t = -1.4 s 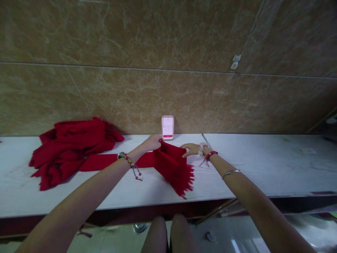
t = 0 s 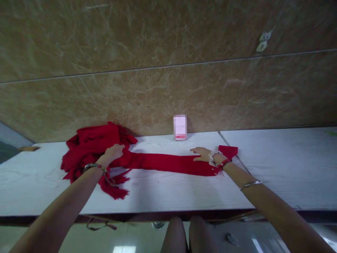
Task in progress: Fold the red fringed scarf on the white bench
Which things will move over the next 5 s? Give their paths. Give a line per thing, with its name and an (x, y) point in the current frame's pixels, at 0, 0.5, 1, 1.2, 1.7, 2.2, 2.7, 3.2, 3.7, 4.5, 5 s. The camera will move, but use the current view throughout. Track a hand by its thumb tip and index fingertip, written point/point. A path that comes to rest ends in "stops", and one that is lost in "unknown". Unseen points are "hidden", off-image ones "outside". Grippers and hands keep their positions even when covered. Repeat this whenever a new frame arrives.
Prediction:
long red fringed scarf: (166, 163) (170, 163) (174, 160) (175, 160) (176, 159) (196, 159) (206, 159) (195, 160) (192, 160) (189, 160) (176, 161)
left hand: (125, 151)/(128, 151) (163, 160)/(163, 152) (167, 158)/(168, 151) (167, 158)/(168, 151) (165, 158)/(165, 151) (190, 165)/(189, 156) (149, 166)/(150, 158) (116, 158)/(128, 151) (131, 165)/(132, 158) (141, 163)/(144, 154) (153, 165)/(157, 157)
right hand: (194, 160)/(188, 153) (219, 158)/(220, 158) (226, 151)/(227, 150) (227, 149)/(228, 149) (212, 152)/(207, 146) (240, 160)/(231, 154) (178, 165)/(172, 157) (172, 165)/(168, 160) (165, 167)/(160, 161) (155, 165)/(154, 157) (179, 163)/(177, 153)

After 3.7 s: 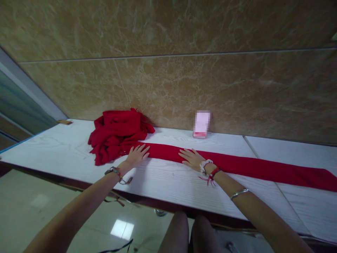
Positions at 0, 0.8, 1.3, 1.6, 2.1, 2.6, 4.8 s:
long red fringed scarf: (211, 160) (207, 159) (193, 157) (196, 157) (187, 155) (197, 158) (205, 158)
left hand: (148, 152)/(150, 145) (158, 152)/(161, 144) (170, 156)/(174, 149) (172, 157)/(176, 150) (214, 160)/(216, 153) (237, 171)/(240, 165) (258, 170)/(257, 170)
right hand: (181, 161)/(177, 154) (171, 157)/(170, 149) (197, 159)/(195, 150) (212, 163)/(208, 154) (241, 165)/(237, 156) (296, 175)/(289, 166) unknown

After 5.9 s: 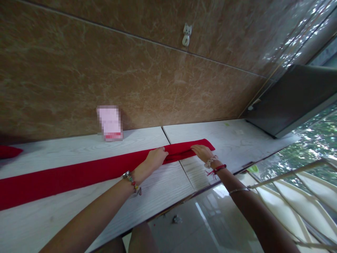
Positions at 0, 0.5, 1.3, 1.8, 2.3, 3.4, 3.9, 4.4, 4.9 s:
left hand: (163, 155)/(165, 157) (162, 161)/(168, 160) (165, 166)/(172, 160) (170, 168)/(176, 161) (170, 167)/(175, 161) (170, 167)/(173, 157) stops
right hand: (192, 148)/(189, 148) (192, 156)/(187, 155) (191, 157)/(186, 155) (196, 157)/(193, 150) (188, 152)/(185, 145) (199, 149)/(192, 145) (185, 154)/(181, 147) (196, 145)/(194, 139) (181, 153)/(177, 147)

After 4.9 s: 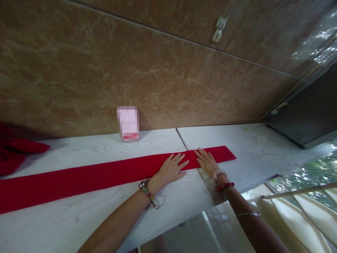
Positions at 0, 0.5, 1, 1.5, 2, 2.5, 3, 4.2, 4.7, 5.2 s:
long red fringed scarf: (129, 170) (132, 169) (133, 170) (131, 170) (132, 170) (140, 171) (142, 171) (141, 169) (140, 168) (143, 169)
left hand: (187, 173)/(188, 162) (123, 181)/(127, 166) (107, 176)/(106, 163) (29, 194)/(35, 178) (37, 188)/(44, 172) (79, 191)/(83, 175) (77, 200)/(83, 184) (81, 197)/(86, 189) (74, 199)/(83, 188) (51, 195)/(65, 187)
right hand: (198, 159)/(193, 152) (197, 159)/(193, 152) (162, 157)/(160, 148) (142, 168)/(141, 158) (143, 168)/(140, 159) (158, 166)/(154, 158) (119, 185)/(115, 180) (124, 185)/(119, 183) (125, 178)/(119, 178) (120, 177)/(117, 179)

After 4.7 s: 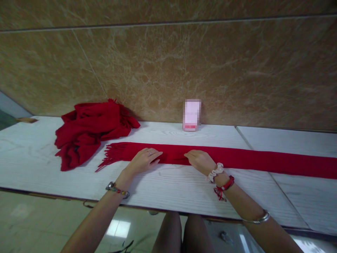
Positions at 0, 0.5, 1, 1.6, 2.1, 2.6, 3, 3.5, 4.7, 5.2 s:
left hand: (158, 159)/(163, 154) (148, 152)/(153, 149) (145, 159)/(151, 160) (158, 160)/(162, 150) (147, 151)/(147, 143) (152, 161)/(152, 155) (140, 155)/(145, 153) (123, 159)/(131, 158) (146, 159)/(149, 149) (151, 156)/(156, 148)
right hand: (188, 157)/(183, 157) (187, 154)/(183, 156) (186, 161)/(182, 164) (182, 161)/(178, 156) (181, 162)/(175, 154) (161, 161)/(159, 162) (161, 155)/(159, 156) (160, 162)/(157, 163) (156, 166)/(157, 152) (160, 159)/(159, 147)

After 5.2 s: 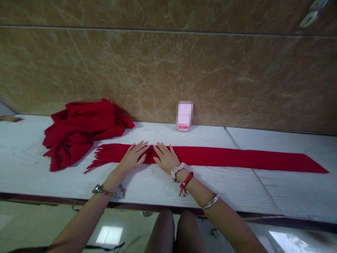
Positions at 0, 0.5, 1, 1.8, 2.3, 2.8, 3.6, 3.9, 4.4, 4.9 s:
long red fringed scarf: (192, 156) (189, 156) (187, 156) (184, 155) (181, 155) (181, 156) (176, 153) (185, 155) (189, 155) (184, 155)
left hand: (145, 155)/(150, 147) (151, 156)/(155, 148) (157, 152)/(160, 146) (230, 163)/(239, 159) (234, 169)/(239, 161) (233, 168)/(239, 160) (207, 163)/(211, 155) (170, 160)/(174, 151) (122, 154)/(127, 148) (142, 155)/(144, 146)
right hand: (154, 158)/(153, 147) (176, 156)/(175, 147) (228, 157)/(227, 149) (279, 162)/(271, 152) (275, 161)/(268, 154) (290, 156)/(285, 149) (242, 157)/(236, 149) (241, 157)/(235, 149) (217, 155)/(211, 146) (177, 157)/(172, 149)

